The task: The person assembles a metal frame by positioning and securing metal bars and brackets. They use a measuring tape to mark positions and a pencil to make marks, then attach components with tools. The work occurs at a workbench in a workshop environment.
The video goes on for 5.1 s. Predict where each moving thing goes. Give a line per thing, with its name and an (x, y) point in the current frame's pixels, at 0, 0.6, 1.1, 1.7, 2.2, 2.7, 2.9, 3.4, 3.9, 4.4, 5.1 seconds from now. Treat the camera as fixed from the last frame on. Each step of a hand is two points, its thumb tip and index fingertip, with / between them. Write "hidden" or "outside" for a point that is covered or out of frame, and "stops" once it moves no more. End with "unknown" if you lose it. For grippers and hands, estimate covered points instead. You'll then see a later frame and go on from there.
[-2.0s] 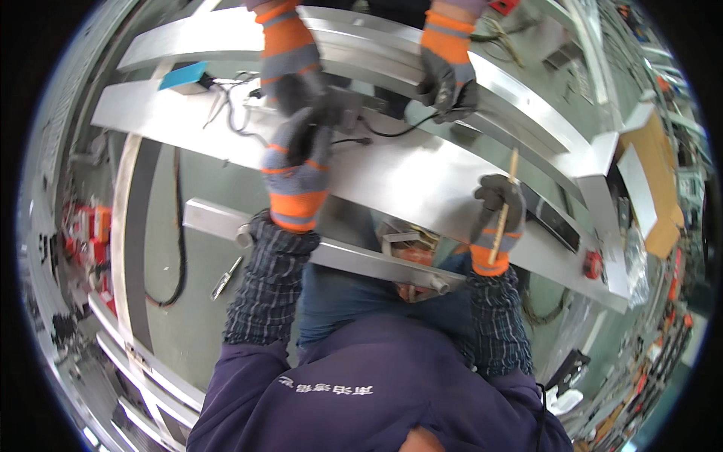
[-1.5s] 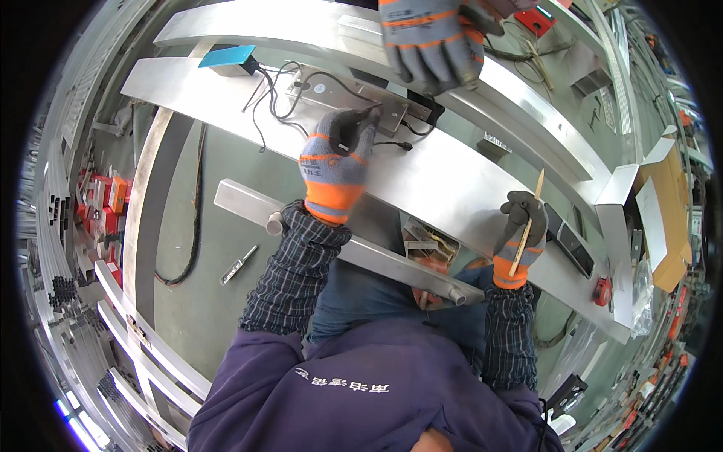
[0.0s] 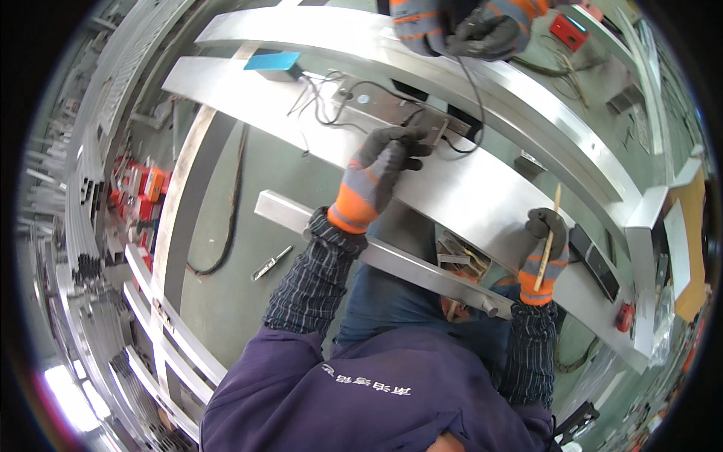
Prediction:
wooden pencil: (548, 238) (546, 237) (528, 232) (499, 220) (491, 216) (495, 220) (497, 215) (499, 215) (498, 216) (494, 216) (491, 214)
thin black lock cable with plug: (356, 128) (362, 132) (368, 130) (407, 152) (416, 152) (403, 146) (400, 146) (401, 144) (405, 146) (415, 148) (419, 151)
black keypad cable with plug: hidden hidden (566, 259) (554, 252) (550, 250) (549, 248) (547, 249) (547, 250) (549, 252) (546, 250) (545, 246)
left hand: (397, 145)/(411, 133) (412, 157)/(427, 140) (425, 166)/(438, 152) (448, 193)/(465, 181) (452, 196)/(471, 179) (464, 203)/(474, 182) (462, 203)/(473, 183) (464, 205)/(474, 186) (463, 205)/(474, 187) (465, 203)/(472, 186) (460, 203)/(467, 188)
right hand: (541, 226)/(539, 217) (542, 223)/(535, 216) (517, 225)/(519, 210) (487, 226)/(493, 198) (482, 222)/(487, 196) (489, 220)/(490, 196) (486, 218)/(489, 197) (486, 227)/(490, 197) (485, 227)/(491, 197) (483, 221)/(487, 197) (482, 220)/(483, 196)

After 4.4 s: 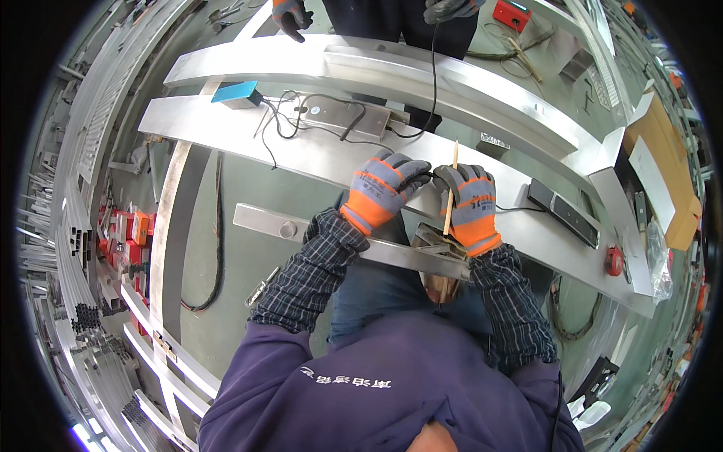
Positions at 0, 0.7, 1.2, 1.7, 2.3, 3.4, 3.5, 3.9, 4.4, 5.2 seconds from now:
wooden pencil: (451, 189) (448, 188) (448, 191) (446, 191) (451, 188) (455, 189) (444, 184) (470, 193) (573, 230) (543, 256)
metal handle bar with two posts: (368, 249) (368, 249) (368, 249) (368, 249) (368, 249) (368, 249) (368, 249) (368, 249) (368, 249) (371, 275)
thin black lock cable with plug: (364, 141) (367, 143) (367, 144) (372, 138) (360, 145) (341, 152) (342, 155) (347, 166) stops
black keypad cable with plug: (508, 209) (507, 206) (505, 206) (505, 201) (507, 205) (508, 214) (499, 211) (482, 203) stops
left hand: (421, 183)/(423, 166) (417, 184)/(419, 169) (418, 188)/(419, 173) (418, 187)/(421, 169) (417, 179)/(419, 165) (416, 183)/(417, 164) (412, 181)/(414, 163) (410, 180)/(413, 163) (397, 198)/(399, 168) (358, 285)/(366, 258)
right hand: (442, 196)/(441, 174) (441, 196)/(437, 173) (438, 201)/(436, 176) (436, 203)/(435, 175) (441, 195)/(443, 171) (452, 192)/(451, 169) (448, 191)/(442, 170) (456, 191)/(466, 173) (554, 234)/(575, 211) (527, 255)/(541, 232)

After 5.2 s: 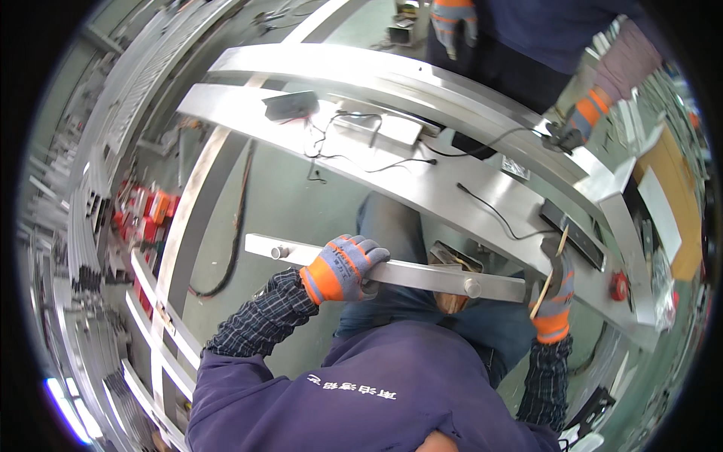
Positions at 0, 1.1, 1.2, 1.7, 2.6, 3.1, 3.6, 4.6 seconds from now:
wooden pencil: (550, 271) (510, 261) (511, 261) (516, 275) (611, 287) (538, 314) (520, 303) (600, 310)
metal handle bar with two posts: (386, 271) (170, 272) (171, 273) (176, 282) stops
red tape measure: (619, 286) (619, 286) (619, 286) (619, 286) (610, 276) (524, 302) (499, 301) (579, 313)
left hand: (372, 282)/(384, 256) (186, 291)/(174, 292) (183, 304)/(172, 298) (263, 206)/(249, 179) (444, 291)/(463, 263) (504, 293)/(509, 285) (444, 266)/(451, 263) (227, 104)/(234, 102)
right hand: (535, 271)/(550, 247) (496, 258)/(502, 232) (498, 261)/(502, 235) (502, 276)/(511, 255) (598, 280)/(615, 274) (508, 312)/(536, 298) (506, 304)/(514, 278) (587, 297)/(588, 285)

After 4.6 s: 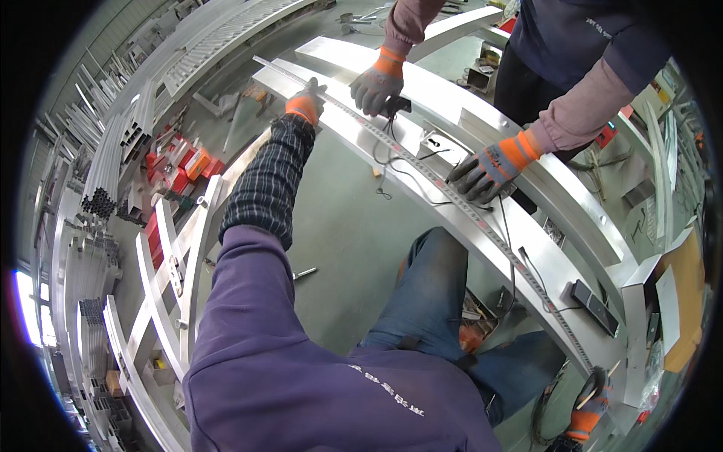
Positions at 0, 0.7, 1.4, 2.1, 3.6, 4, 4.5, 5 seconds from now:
wooden pencil: (598, 386) (580, 322) (605, 319) (607, 316) (610, 328) stops
red tape measure: (594, 382) (574, 310) (604, 313) (608, 316) (614, 327) stops
black keypad panel: (594, 307) (594, 307) (594, 307) (594, 307) (601, 308) (605, 310) (609, 314) (617, 319)
left hand: (310, 88)/(316, 88) (347, 100)/(348, 106) (334, 89)/(334, 103) (562, 301)/(580, 252) (554, 280)/(561, 246) (555, 275)/(560, 251) (554, 277)/(562, 250) (551, 271)/(570, 243)
right hand: (590, 373)/(594, 362) (576, 315)/(579, 304) (596, 325)/(605, 308) (596, 326)/(608, 312) (601, 335)/(613, 321) (602, 336)/(614, 322) (602, 337)/(613, 323) (606, 327)/(615, 318)

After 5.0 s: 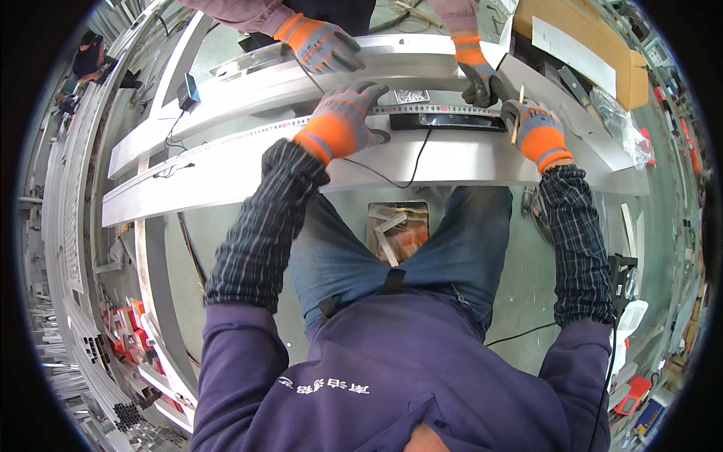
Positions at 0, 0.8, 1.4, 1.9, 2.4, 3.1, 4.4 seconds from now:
left hand: (384, 133)/(379, 94) (337, 237)/(332, 231) (365, 223)/(362, 204) (392, 239)/(389, 220) (388, 246)/(386, 230) (344, 237)/(337, 228) (342, 235)/(336, 227)

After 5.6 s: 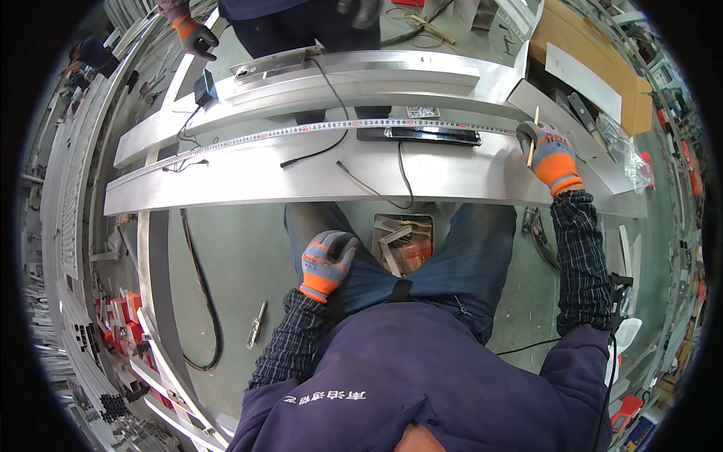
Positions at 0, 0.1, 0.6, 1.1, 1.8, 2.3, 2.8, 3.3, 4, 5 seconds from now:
wooden pencil: (532, 137) (534, 137) (537, 138) (543, 140) (540, 144) (552, 176) (548, 205) stops
red tape measure: (525, 134) (526, 135) (530, 134) (535, 139) (532, 143) (540, 176) (532, 203) stops
left hand: (353, 245)/(348, 237) (351, 243)/(345, 234) (290, 142)/(279, 119) (288, 142)/(287, 123) (278, 138)/(281, 132) (286, 198)/(286, 183) (292, 210)/(278, 166) (324, 251)/(317, 237) stops
right hand: (524, 143)/(526, 131) (524, 143)/(526, 130) (529, 142)/(531, 131) (535, 149)/(536, 134) (539, 155)/(531, 135) (551, 194)/(553, 170) (538, 204)/(536, 195) (539, 212)/(535, 199) stops

